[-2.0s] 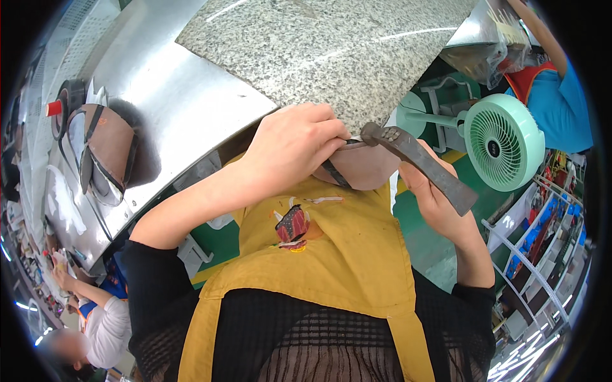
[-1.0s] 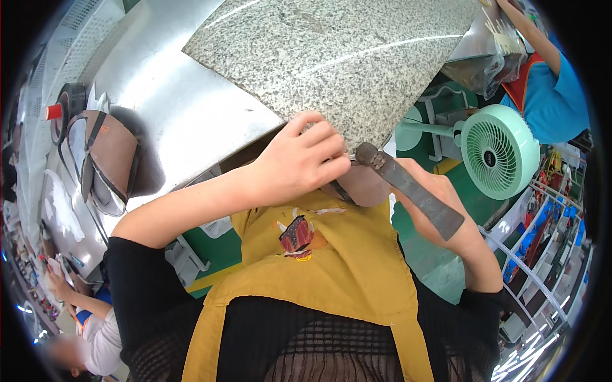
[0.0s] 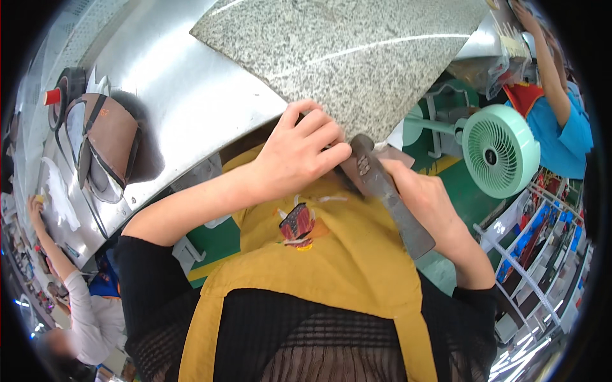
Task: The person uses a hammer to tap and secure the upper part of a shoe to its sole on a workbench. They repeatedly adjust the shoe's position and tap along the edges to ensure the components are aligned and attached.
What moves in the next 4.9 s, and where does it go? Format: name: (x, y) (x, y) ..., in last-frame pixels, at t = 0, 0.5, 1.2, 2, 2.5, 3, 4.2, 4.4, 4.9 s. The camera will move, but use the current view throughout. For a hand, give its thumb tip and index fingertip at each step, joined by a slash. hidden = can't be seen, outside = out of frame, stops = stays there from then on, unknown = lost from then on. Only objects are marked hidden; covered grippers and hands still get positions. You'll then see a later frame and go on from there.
metal hammer with wooden handle: (388, 193) (432, 172) (431, 174) (434, 169) (410, 186) (431, 177) (411, 74) (414, 66) (417, 68)
brown shoe upper with black strips: (361, 174) (360, 176) (363, 173) (358, 173) (353, 176) (355, 175) (356, 178) (353, 181) (346, 195)
left hand: (331, 154)/(340, 147) (363, 142)/(363, 138) (345, 152)/(363, 146) (335, 152)/(353, 147) (333, 150)/(349, 142) (332, 153)/(346, 149) (336, 155)/(347, 149) (325, 165)/(338, 160) (318, 181)/(331, 176)
right hand: (389, 193)/(379, 160) (422, 171)/(415, 165) (414, 179)/(407, 149) (414, 181)/(405, 152) (397, 189)/(392, 161) (401, 192)/(397, 159) (414, 89)/(420, 66) (420, 86)/(421, 67) (386, 173)/(362, 168)

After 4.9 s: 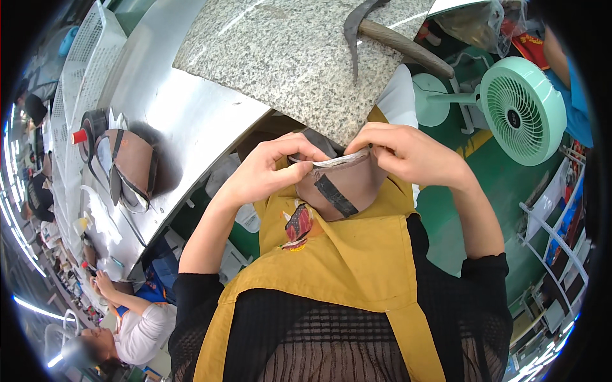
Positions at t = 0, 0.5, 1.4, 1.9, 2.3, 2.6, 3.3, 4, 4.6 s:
brown shoe upper with black strips: (340, 181) (345, 185) (344, 166) (396, 164) (394, 164) (396, 162) (525, 116) outside outside
brown shoe upper with black strips: (126, 167) (126, 167) (126, 167) (126, 168) (135, 141) (107, 104) (220, 30) stops
left hand: (308, 171)/(322, 164) (313, 167)/(323, 160) (236, 166)/(230, 156) (152, 190)/(140, 190) (130, 195)/(117, 190) (97, 173)/(80, 180) (205, 111)/(182, 72) unknown
right hand: (381, 152)/(354, 151) (391, 158)/(362, 161) (378, 162)/(378, 156) (438, 139)/(437, 137) (435, 136)/(433, 137) (433, 141)/(433, 142) unknown

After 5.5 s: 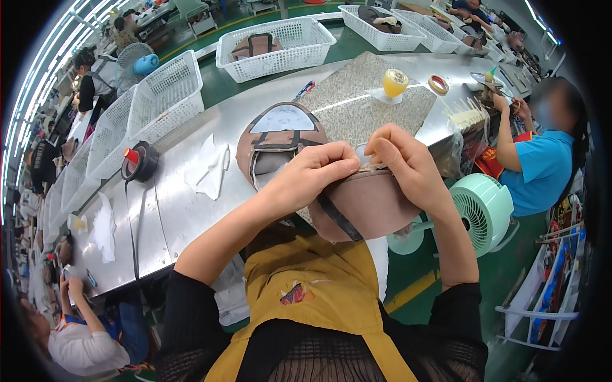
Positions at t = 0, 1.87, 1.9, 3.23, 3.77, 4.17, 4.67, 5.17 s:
brown shoe upper with black strips: (361, 201) (245, 272) (242, 275) (212, 285) (219, 297) (223, 294) (221, 288) (211, 301)
left hand: (358, 162)/(354, 175) (221, 309)/(257, 285) (219, 309)/(256, 285) (224, 301)/(224, 288) (194, 298)/(204, 280) (211, 294)/(210, 279) (234, 302)/(224, 282) (239, 300)/(223, 288)
right hand: (377, 144)/(372, 147) (248, 241)/(255, 242) (244, 243)/(251, 244) (207, 267)/(211, 266) (219, 288)/(221, 287) (218, 279)/(229, 276) (207, 267)/(207, 276) (209, 295)/(203, 284)

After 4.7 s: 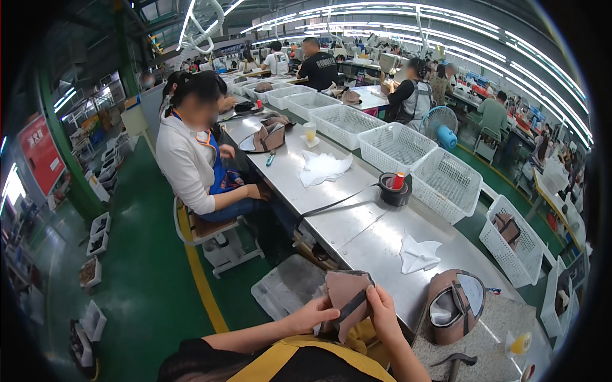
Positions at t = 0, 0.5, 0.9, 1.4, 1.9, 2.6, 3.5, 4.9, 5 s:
brown shoe upper with black strips: (348, 302) (334, 296) (341, 288) (343, 289) (342, 292) (344, 295) (341, 253) (339, 266) (340, 266)
left hand: (340, 316)/(346, 301) (345, 319)/(343, 302) (353, 299)/(350, 287) (359, 300)/(356, 291) (356, 304)/(351, 292) (355, 314)/(350, 303) (342, 248)/(340, 237) (330, 229)/(349, 225) (331, 230)/(351, 227)
right hand: (369, 288)/(357, 289) (347, 296)/(348, 287) (359, 283)/(360, 278) (362, 280)/(362, 279) (360, 283)/(361, 284) (360, 282)/(362, 282) (369, 244)/(366, 235) (372, 217)/(352, 209) (372, 217)/(353, 208)

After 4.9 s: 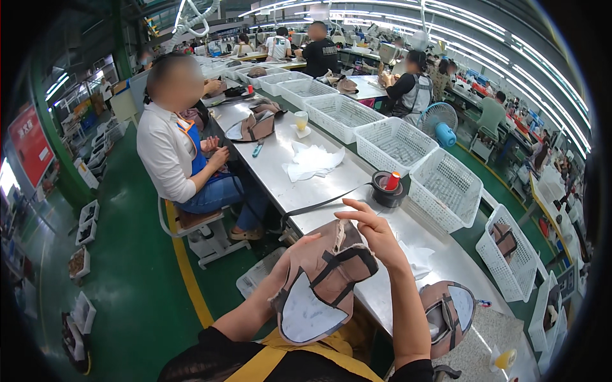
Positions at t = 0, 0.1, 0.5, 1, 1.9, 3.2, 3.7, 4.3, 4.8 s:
brown shoe upper with black strips: (321, 281) (323, 281) (318, 281) (316, 283) (315, 281) (303, 240) (307, 245) (305, 256) (308, 257)
left hand: (313, 239)/(335, 236) (315, 240)/(337, 238) (310, 241)/(330, 238) (308, 240)/(329, 240) (309, 240)/(331, 240) (310, 240)/(304, 222) (310, 242)/(303, 223) (309, 247)/(306, 230) (309, 246)/(311, 233)
right hand: (361, 227)/(339, 217) (361, 226)/(340, 215) (353, 243)/(334, 237) (355, 235)/(337, 216) (359, 222)/(351, 206) (338, 233)/(335, 216) (335, 230)/(327, 215) (356, 234)/(342, 229) (354, 234)/(338, 231)

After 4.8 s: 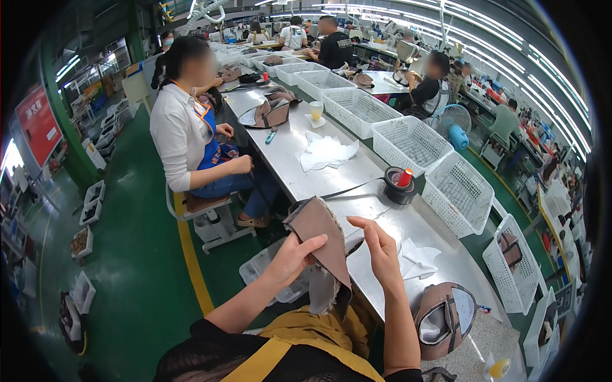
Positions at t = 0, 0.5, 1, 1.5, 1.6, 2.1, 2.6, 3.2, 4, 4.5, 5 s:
brown shoe upper with black strips: (319, 246) (321, 247) (325, 248) (316, 225) (312, 217) (320, 216) (318, 225) (316, 226) (311, 223) (313, 224) (316, 224)
left hand: (322, 235)/(324, 223) (323, 237)/(323, 222) (324, 235)/(327, 221) (300, 182)/(308, 180) (296, 172)/(308, 170) unknown
right hand: (368, 226)/(351, 222) (387, 228)/(378, 202) (505, 337)/(515, 242) (503, 363)/(507, 270) (514, 366)/(526, 292) (364, 225)/(377, 210) (335, 199)/(351, 195) (330, 202)/(346, 196) (323, 204)/(338, 197) stops

